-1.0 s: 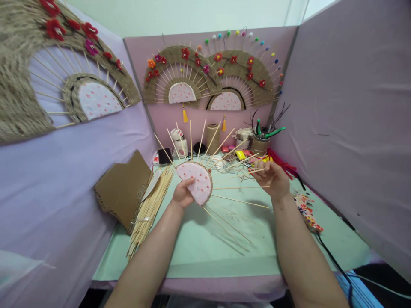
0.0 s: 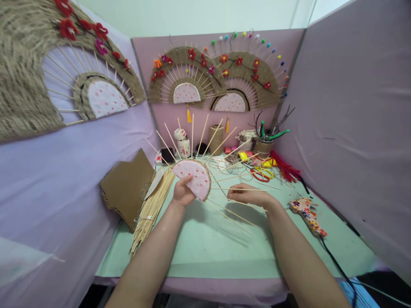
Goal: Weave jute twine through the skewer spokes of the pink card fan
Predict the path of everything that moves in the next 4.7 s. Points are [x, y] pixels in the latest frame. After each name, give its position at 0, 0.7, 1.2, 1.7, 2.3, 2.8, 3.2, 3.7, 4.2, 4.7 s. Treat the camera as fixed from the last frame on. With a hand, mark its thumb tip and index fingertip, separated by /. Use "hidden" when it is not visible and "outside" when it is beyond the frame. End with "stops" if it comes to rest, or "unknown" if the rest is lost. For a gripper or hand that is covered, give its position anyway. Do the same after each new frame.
pink card fan with skewer spokes: [194, 178] [192, 178] [197, 179] [200, 180] [206, 179] [205, 181] [202, 179] [200, 177] [194, 173] [191, 172]
jute twine strand: [223, 192] [218, 195] [223, 179] [220, 182] [224, 183] [224, 182] [222, 183] [221, 185] [236, 175] [242, 172]
left hand: [193, 176]/[196, 167] [191, 174]/[198, 163] [196, 175]/[204, 166] [200, 180]/[203, 168] [208, 179]/[209, 173] [211, 184]/[213, 171] [207, 182]/[213, 171] [205, 180]/[212, 171] [200, 177]/[205, 168] [199, 176]/[202, 166]
right hand: [228, 197]/[231, 201] [227, 210]/[227, 208] [230, 177]/[231, 178] [223, 183]/[224, 175] [225, 180]/[222, 177] [224, 181]/[222, 179] [223, 183]/[220, 181] [224, 186]/[220, 182] [246, 174]/[244, 170] [262, 164]/[260, 163]

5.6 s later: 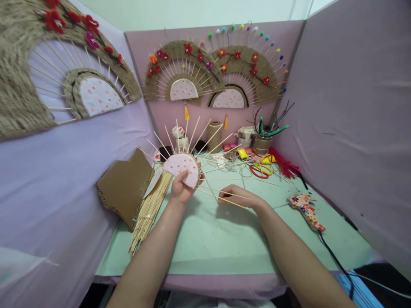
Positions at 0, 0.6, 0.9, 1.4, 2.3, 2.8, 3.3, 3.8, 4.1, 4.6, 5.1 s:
pink card fan with skewer spokes: [183, 169] [192, 172] [191, 172] [186, 170] [180, 167] [182, 167] [193, 171] [196, 172] [193, 170] [185, 166] [183, 166]
jute twine strand: [214, 193] [210, 200] [210, 200] [217, 191] [235, 173] [207, 201] [207, 200] [208, 200] [208, 199] [218, 190] [239, 177]
left hand: [189, 170]/[193, 159] [197, 171]/[202, 162] [197, 172]/[202, 162] [192, 170]/[196, 160] [187, 167]/[188, 159] [189, 168]/[192, 159] [197, 171]/[205, 165] [197, 168]/[211, 169] [194, 167]/[209, 168] [186, 164]/[197, 162] [188, 164]/[193, 162]
right hand: [219, 201]/[221, 205] [212, 216]/[213, 218] [212, 218]/[213, 219] [223, 197]/[226, 201] [248, 165]/[247, 170] [210, 208]/[216, 211] [206, 211]/[212, 215] [208, 209]/[211, 212] [208, 206]/[213, 209] [224, 193]/[231, 197] [253, 173]/[256, 174]

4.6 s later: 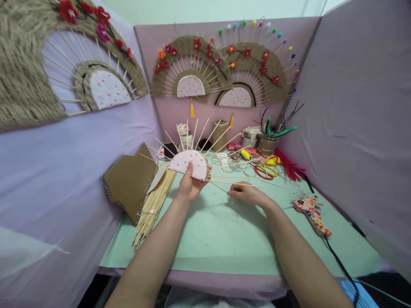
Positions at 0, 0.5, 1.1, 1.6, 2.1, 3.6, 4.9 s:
pink card fan with skewer spokes: [189, 163] [188, 162] [187, 162] [207, 170] [209, 173] [201, 168] [207, 172]
jute twine strand: [222, 189] [245, 177] [241, 196] [224, 196] [230, 186] [226, 189] [226, 191]
left hand: [191, 161]/[202, 160] [193, 161]/[198, 159] [193, 161]/[198, 159] [210, 168]/[219, 167] [214, 172]/[222, 170] [205, 167]/[215, 167] [209, 171]/[225, 173]
right hand: [228, 192]/[235, 197] [259, 173]/[262, 174] [263, 208]/[256, 203] [216, 215]/[213, 216] [231, 190]/[232, 193] [226, 190]/[222, 181] [223, 192]/[223, 199]

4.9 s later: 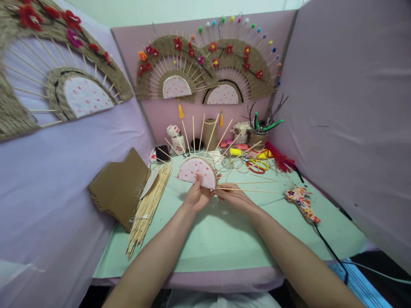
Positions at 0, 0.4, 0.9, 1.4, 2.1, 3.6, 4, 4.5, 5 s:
pink card fan with skewer spokes: [198, 172] [201, 173] [205, 175] [197, 171] [192, 169] [206, 177] [198, 172] [204, 177] [227, 195]
jute twine strand: [218, 190] [222, 185] [225, 183] [225, 182] [243, 185] [244, 176] stops
left hand: [200, 171]/[215, 171] [204, 173]/[215, 175] [207, 175]/[217, 178] [201, 172]/[208, 172] [197, 170]/[201, 171] [210, 179]/[219, 180] [203, 174]/[210, 174] [207, 179]/[214, 181] [229, 199]/[237, 202]
right hand: [214, 191]/[215, 197] [220, 189]/[220, 191] [224, 185]/[223, 181] [231, 181]/[232, 181] [259, 182]/[260, 183] [254, 167]/[256, 170] [261, 173]/[262, 171] [269, 171]/[267, 171] [247, 169]/[248, 171]

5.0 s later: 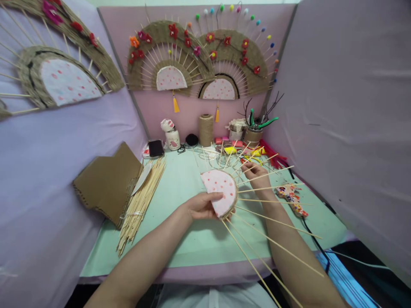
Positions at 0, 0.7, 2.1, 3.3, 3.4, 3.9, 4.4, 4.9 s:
pink card fan with skewer spokes: [221, 191] [216, 186] [215, 186] [203, 178] [203, 178] [196, 174] [198, 175] [202, 178]
jute twine strand: [241, 174] [240, 172] [238, 169] [231, 162] [231, 162] [233, 160] [236, 160] [237, 163]
left hand: [223, 195]/[231, 198] [217, 190]/[228, 187] [214, 192]/[226, 189] [204, 186]/[218, 177] [203, 186]/[218, 178] [197, 180]/[211, 173] [200, 179]/[211, 173] [202, 183]/[215, 176]
right hand: [242, 165]/[242, 168] [246, 164]/[245, 166] [241, 160]/[244, 160] [236, 152]/[240, 152] [237, 151]/[240, 152] [245, 149]/[249, 148] [257, 150]/[260, 146] [257, 151]/[260, 147]

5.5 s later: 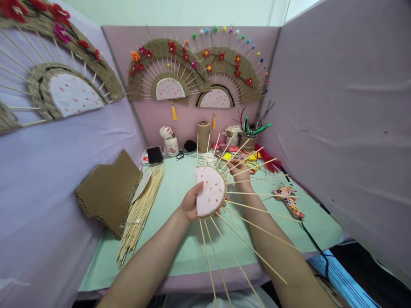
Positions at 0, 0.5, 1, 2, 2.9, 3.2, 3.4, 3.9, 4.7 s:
pink card fan with skewer spokes: [211, 191] [208, 195] [212, 200] [210, 197] [213, 201] [216, 203] [217, 206] [214, 204] [216, 210]
jute twine strand: [226, 169] [223, 170] [223, 170] [234, 168] [245, 166] [248, 169] [238, 174] [206, 170] [220, 168]
left hand: [206, 185]/[224, 188] [205, 192]/[211, 187] [208, 198]/[219, 187] [205, 194]/[213, 186] [210, 197]/[218, 189] [212, 200]/[220, 193] [213, 203]/[222, 196] [210, 202]/[221, 192] [211, 201]/[226, 190]
right hand: [226, 161]/[229, 162] [225, 162]/[227, 163] [222, 163]/[225, 163] [257, 157]/[257, 152] [266, 155]/[269, 152] [268, 156]/[272, 151] [250, 158]/[252, 156] [202, 163]/[205, 165] [222, 157]/[225, 156]

